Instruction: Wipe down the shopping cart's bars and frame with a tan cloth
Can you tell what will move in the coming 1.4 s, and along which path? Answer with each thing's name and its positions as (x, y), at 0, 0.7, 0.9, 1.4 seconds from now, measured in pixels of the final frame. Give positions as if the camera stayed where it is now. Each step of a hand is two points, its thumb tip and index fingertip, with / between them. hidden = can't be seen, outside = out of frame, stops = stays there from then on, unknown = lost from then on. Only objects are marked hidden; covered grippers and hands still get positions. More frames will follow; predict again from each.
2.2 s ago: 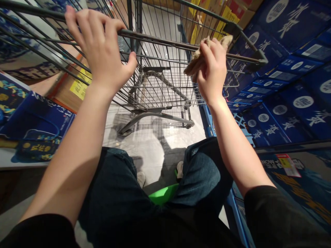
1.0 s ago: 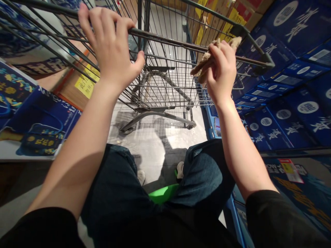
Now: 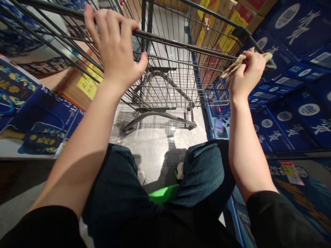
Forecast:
tan cloth: (240, 65) (226, 62) (210, 59) (210, 61)
right hand: (241, 64)/(238, 55) (227, 65)/(222, 53) (213, 69)/(207, 51) (212, 70)/(207, 50)

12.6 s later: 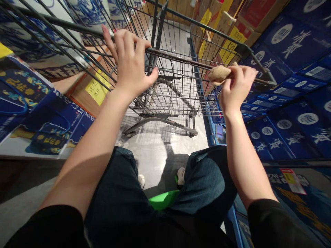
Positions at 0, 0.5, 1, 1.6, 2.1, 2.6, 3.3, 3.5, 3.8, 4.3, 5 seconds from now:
tan cloth: (219, 74) (190, 73) (201, 66) (174, 70) (166, 76) (153, 77) (131, 55) (102, 68) (125, 66) (123, 61) (85, 48)
left hand: (156, 65)/(148, 47) (173, 71)/(177, 38) (194, 81)/(206, 59) (178, 60)/(176, 57) (168, 63)/(167, 60) (153, 57)/(154, 57) (149, 61)/(151, 62) (96, 36)/(99, 39) (132, 50)/(135, 51) (132, 37)/(135, 43) (67, 19)/(74, 27)
right hand: (227, 80)/(225, 70) (197, 79)/(191, 47) (198, 73)/(205, 73) (219, 76)/(214, 79) (203, 73)/(200, 78) (180, 64)/(181, 76) (178, 68)/(178, 80) (179, 69)/(181, 80) (181, 68)/(181, 77) (208, 65)/(204, 81) (207, 61)/(204, 77)

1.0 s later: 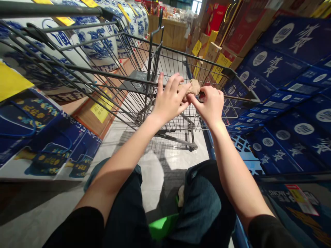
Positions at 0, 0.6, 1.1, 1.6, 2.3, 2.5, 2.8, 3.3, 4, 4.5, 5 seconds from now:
tan cloth: (191, 90) (167, 94) (161, 99) (150, 101) (131, 85) (106, 95) (126, 94) (125, 89) (94, 81) (128, 91) (159, 86)
left hand: (186, 102)/(194, 84) (171, 87)/(169, 83) (162, 90)/(161, 86) (149, 86)/(150, 84) (146, 89)/(148, 88) (104, 73)/(106, 74) (131, 82)/(134, 81) (132, 72)/(134, 75) (83, 63)/(87, 67) (130, 79)/(130, 78) (162, 91)/(166, 86)
right hand: (189, 95)/(195, 94) (208, 96)/(204, 98) (193, 95)/(192, 98) (172, 89)/(174, 98) (171, 92)/(172, 101) (172, 93)/(174, 101) (173, 92)/(175, 99) (197, 88)/(196, 101) (196, 86)/(196, 97) stops

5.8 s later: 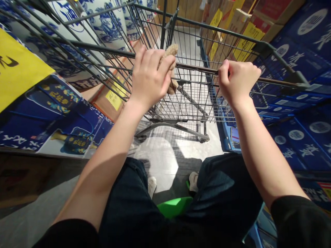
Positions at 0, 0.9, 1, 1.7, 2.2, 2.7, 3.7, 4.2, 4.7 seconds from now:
tan cloth: (171, 66) (121, 65) (133, 67) (137, 62) (129, 66) (120, 68) (143, 70) (171, 64) (160, 60)
left hand: (169, 73)/(174, 63) (123, 47)/(124, 51) (133, 50)/(134, 53) (142, 57)/(143, 56) (131, 51)/(131, 53) (114, 46)/(118, 49) (139, 53)/(138, 52) (169, 74)/(174, 63) (167, 69)/(168, 61)

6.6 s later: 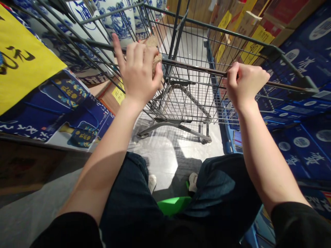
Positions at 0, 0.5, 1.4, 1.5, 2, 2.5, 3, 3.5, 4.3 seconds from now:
tan cloth: (154, 59) (147, 53) (119, 56) (113, 51) (121, 58) (144, 60) (172, 62) (162, 57) (160, 63)
left hand: (157, 62)/(155, 57) (151, 59)/(151, 54) (124, 48)/(124, 43) (116, 47)/(116, 43) (128, 47)/(126, 49) (148, 55)/(146, 53) (173, 67)/(177, 61) (163, 65)/(164, 59) (158, 61)/(157, 55)
right hand: (234, 64)/(226, 82) (234, 62)/(224, 80) (233, 65)/(226, 82) (233, 65)/(225, 82) (234, 64)/(226, 82) (235, 67)/(230, 84) (234, 71)/(229, 86) stops

